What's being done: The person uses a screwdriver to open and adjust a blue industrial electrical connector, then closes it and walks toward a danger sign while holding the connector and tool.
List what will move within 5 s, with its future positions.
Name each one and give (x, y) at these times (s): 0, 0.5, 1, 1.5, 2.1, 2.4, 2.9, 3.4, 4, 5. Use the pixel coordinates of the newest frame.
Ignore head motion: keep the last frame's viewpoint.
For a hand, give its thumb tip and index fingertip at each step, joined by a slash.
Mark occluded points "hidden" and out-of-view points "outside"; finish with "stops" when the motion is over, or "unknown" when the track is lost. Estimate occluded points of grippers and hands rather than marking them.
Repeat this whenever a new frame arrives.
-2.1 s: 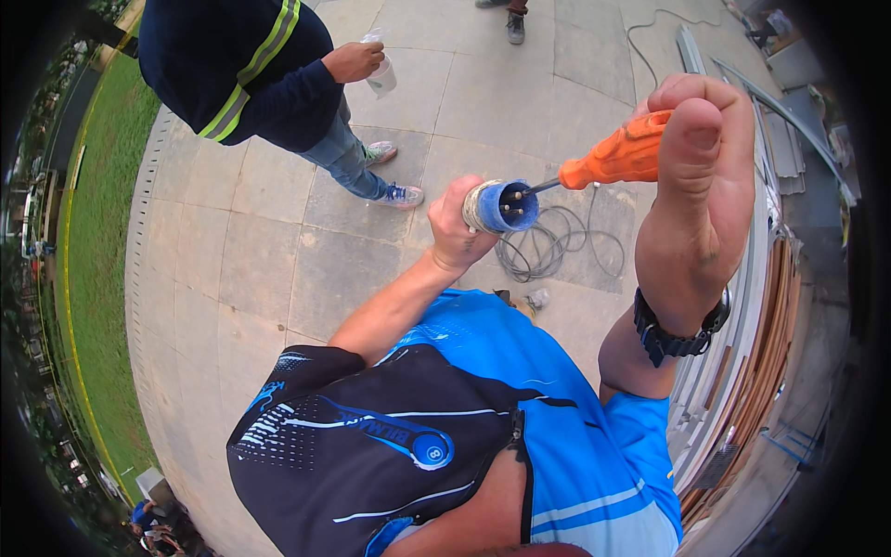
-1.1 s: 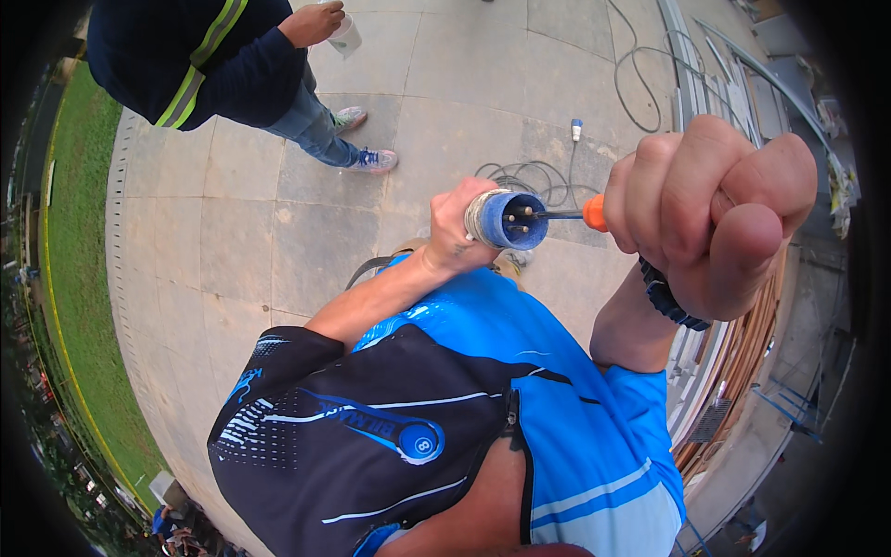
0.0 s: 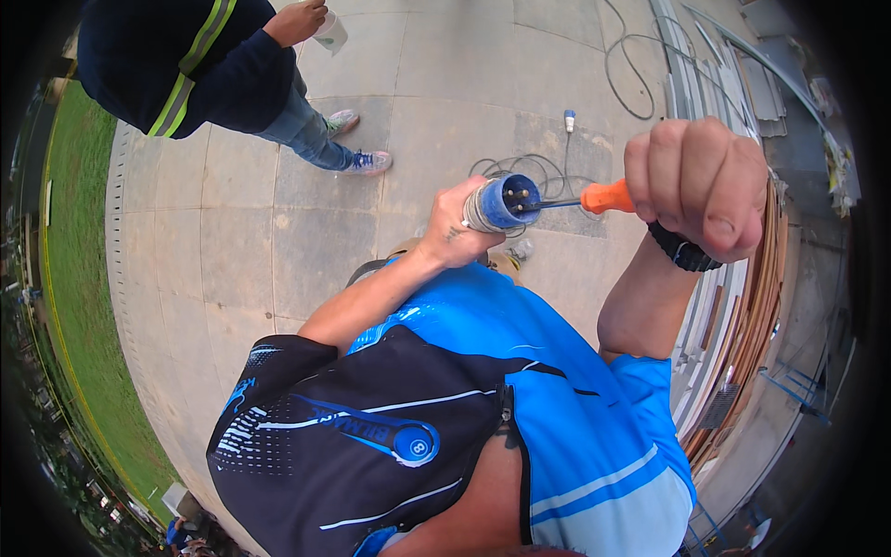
blue and white industrial plug: (504, 203) (531, 250) (523, 225) (498, 205) (509, 174) (526, 178) (524, 172) (518, 171) (518, 169) (530, 192)
orange-handled screwdriver: (606, 198) (629, 252) (659, 221) (643, 207) (627, 125) (647, 140) (652, 159) (646, 138) (659, 149) (672, 183)
left hand: (503, 230)/(499, 198) (519, 265)/(528, 237) (519, 226)/(513, 200) (507, 216)/(495, 187) (509, 191)/(500, 164) (522, 198)/(517, 168) (516, 186)/(510, 154) (505, 183)/(501, 158) (517, 190)/(514, 160) (523, 217)/(526, 180)
right hand: (753, 261)/(695, 252) (768, 336)/(745, 381) (801, 274)/(758, 185) (737, 222)/(690, 128) (660, 71)/(660, 73) (770, 130)/(716, 111) (756, 126)/(729, 102) (729, 87)/(702, 77) (794, 134)/(740, 107) (790, 167)/(741, 147)

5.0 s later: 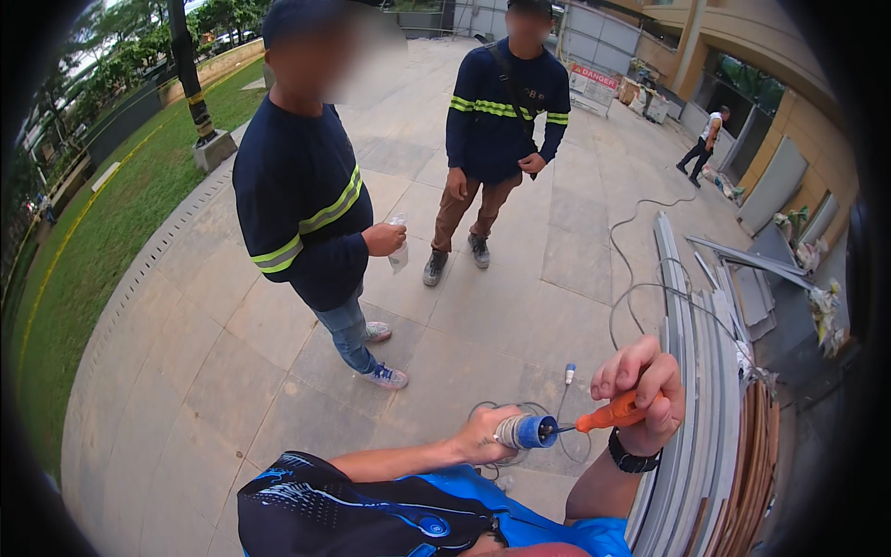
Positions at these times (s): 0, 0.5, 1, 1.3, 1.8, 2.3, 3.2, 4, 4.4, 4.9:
blue and white industrial plug: (528, 432) (529, 442) (510, 414) (500, 425) (502, 448) (498, 468) (486, 464) (487, 463) (484, 462) (486, 451)
orange-handled screwdriver: (600, 419) (577, 437) (589, 413) (577, 447) (562, 469) (557, 479) (547, 484) (542, 471) (552, 474) (559, 429)
left hand: (519, 448)/(526, 423) (519, 450)/(527, 427) (508, 434)/(508, 393) (500, 438)/(509, 408) (490, 447)/(508, 426) (482, 473)/(502, 452) (478, 475)/(496, 451) (483, 475)/(500, 450) (480, 472)/(496, 447) (489, 467)/(498, 437)
right hand: (665, 397)/(641, 396) (639, 454)/(635, 452) (605, 424)/(620, 391) (593, 472)/(588, 444) (586, 502)/(575, 470) (570, 493)/(567, 476) (558, 505)/(542, 474) (563, 492)/(550, 461) (565, 494)/(556, 473) (567, 438)/(596, 402)

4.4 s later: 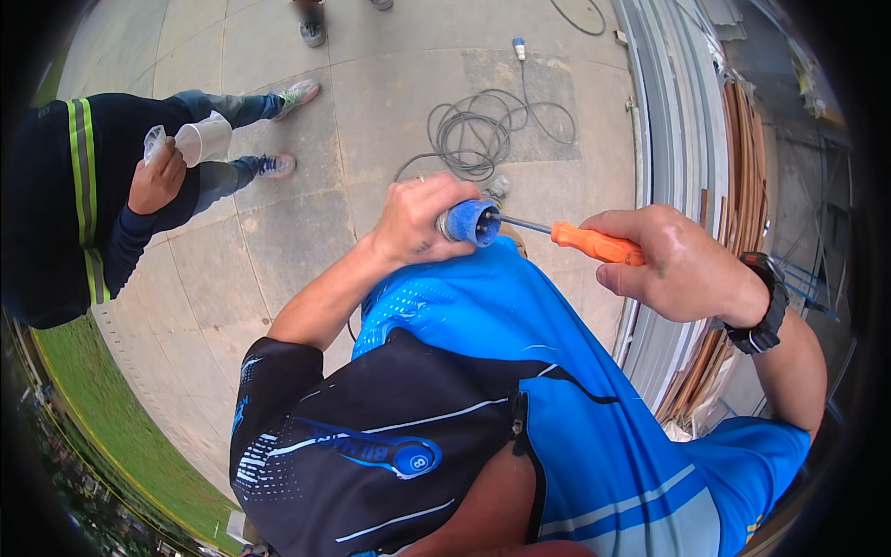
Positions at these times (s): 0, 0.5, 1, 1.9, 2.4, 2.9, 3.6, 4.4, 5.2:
blue and white industrial plug: (469, 223) (465, 208) (470, 216) (455, 197) (443, 194) (437, 184) stops
orange-handled screwdriver: (579, 240) (589, 194) (622, 216) (623, 123) (609, 131) (578, 98) (575, 97) (626, 162) (617, 91)
left hand: (472, 238)/(475, 197) (479, 227)/(473, 183) (495, 232)/(480, 187) (489, 209)/(459, 167) (476, 200)/(445, 161) (472, 195)/(440, 157) (466, 183)/(434, 152) (474, 190)/(432, 152) unknown
right hand: (609, 278)/(583, 235) (614, 223)/(643, 128) (703, 286)/(733, 149) (699, 168)/(723, 36) (720, 149)/(697, 11) (590, 52)/outside (619, 48)/outside unknown

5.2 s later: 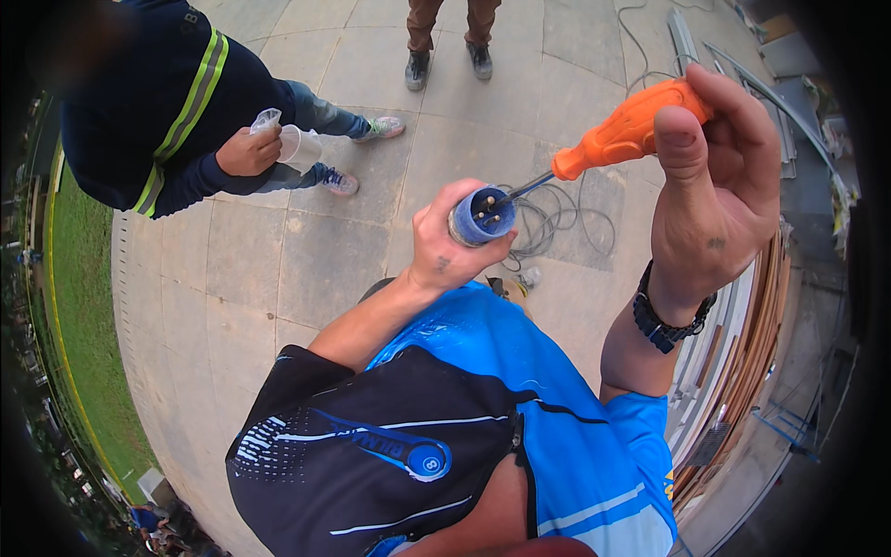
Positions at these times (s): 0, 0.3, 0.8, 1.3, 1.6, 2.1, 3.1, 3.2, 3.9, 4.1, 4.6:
orange-handled screwdriver: (599, 146) (588, 144) (599, 140) (594, 132) (595, 140) (597, 137) (666, 201) (674, 200) (599, 155) (598, 166) (566, 126)
right hand: (689, 135)/(683, 76) (691, 143)/(686, 65) (685, 134)/(681, 43) (689, 117)/(687, 51) (713, 129)/(689, 56) (689, 126)/(689, 50) (742, 243)/(812, 146) (757, 256)/(829, 163) (644, 197)/(720, 72) (648, 227)/(712, 91) (688, 109)/outside

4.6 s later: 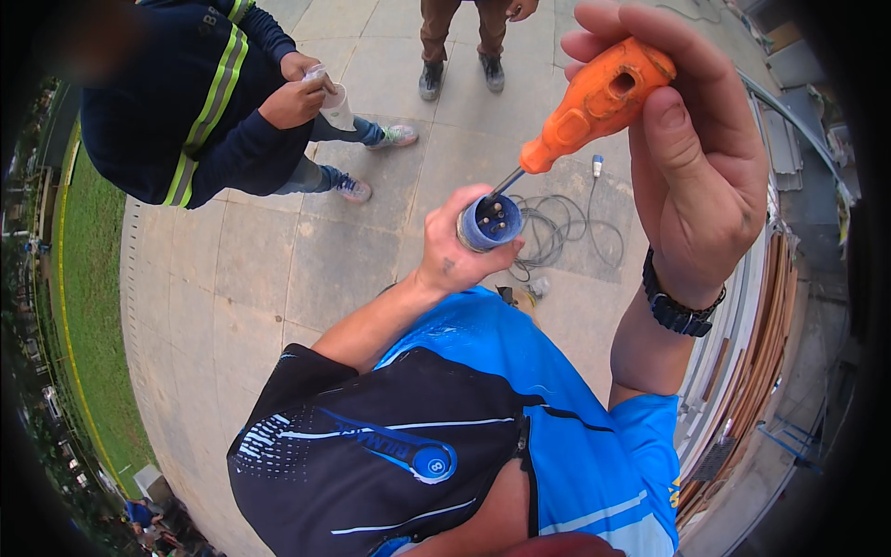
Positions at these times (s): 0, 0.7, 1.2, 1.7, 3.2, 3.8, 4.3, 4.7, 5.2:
orange-handled screwdriver: (565, 131) (529, 125) (503, 122) (491, 133) (543, 141) (539, 124) (534, 121) (584, 109) (583, 122)
left hand: (515, 242)/(495, 196) (519, 237)/(490, 195) (515, 226)/(478, 200) (509, 227)/(474, 211) (519, 223)/(476, 196) stops
right hand: (680, 112)/(635, 3) (611, 50)/(567, 7) (519, 54)/(483, 21) (505, 75)/(466, 46) (619, 98)/(577, 21) (578, 82)/outside (605, 74)/outside (681, 74)/outside (665, 88)/(647, 4)

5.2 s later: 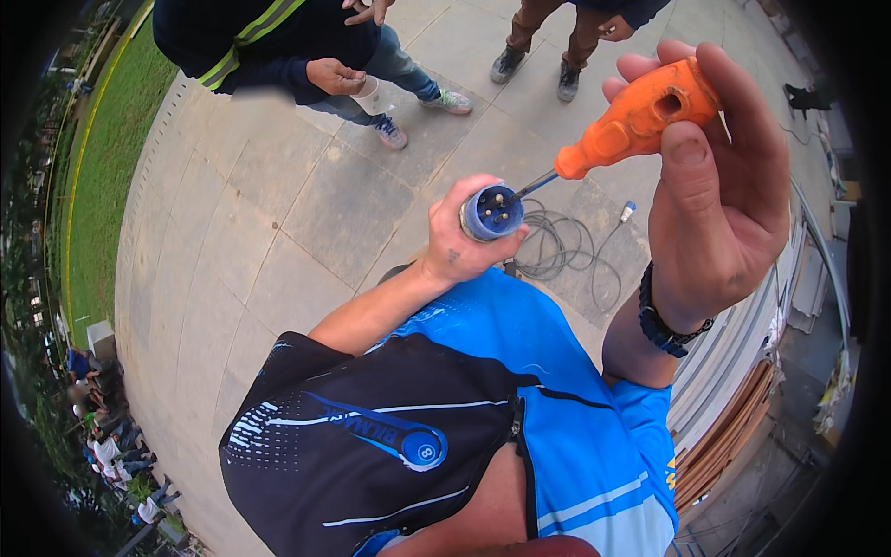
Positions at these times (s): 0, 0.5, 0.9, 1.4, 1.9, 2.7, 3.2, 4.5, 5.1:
blue and white industrial plug: (491, 212) (492, 215) (492, 217) (553, 255) (578, 302) (649, 296) (659, 324) (708, 318) (712, 330)
orange-handled screwdriver: (606, 141) (589, 145) (590, 153) (595, 268) (613, 320) (627, 342) (620, 356) (672, 364) (669, 370)
left hand: (523, 228)/(496, 181) (522, 232)/(498, 185) (523, 235)/(499, 188) (554, 284)/(554, 225) (561, 319)/(579, 276) (606, 320)/(620, 271) (607, 334)/(624, 311) (657, 295)/(675, 229) (660, 328)/(684, 266)
right hand: (704, 145)/(716, 54) (650, 147)/(686, 57) (728, 150)/(688, 81) (541, 306)/(570, 219) (565, 323)/(590, 279) (668, 344)/(694, 258) (637, 361)/(681, 296) (706, 358)/(736, 291) (704, 369)/(742, 289)

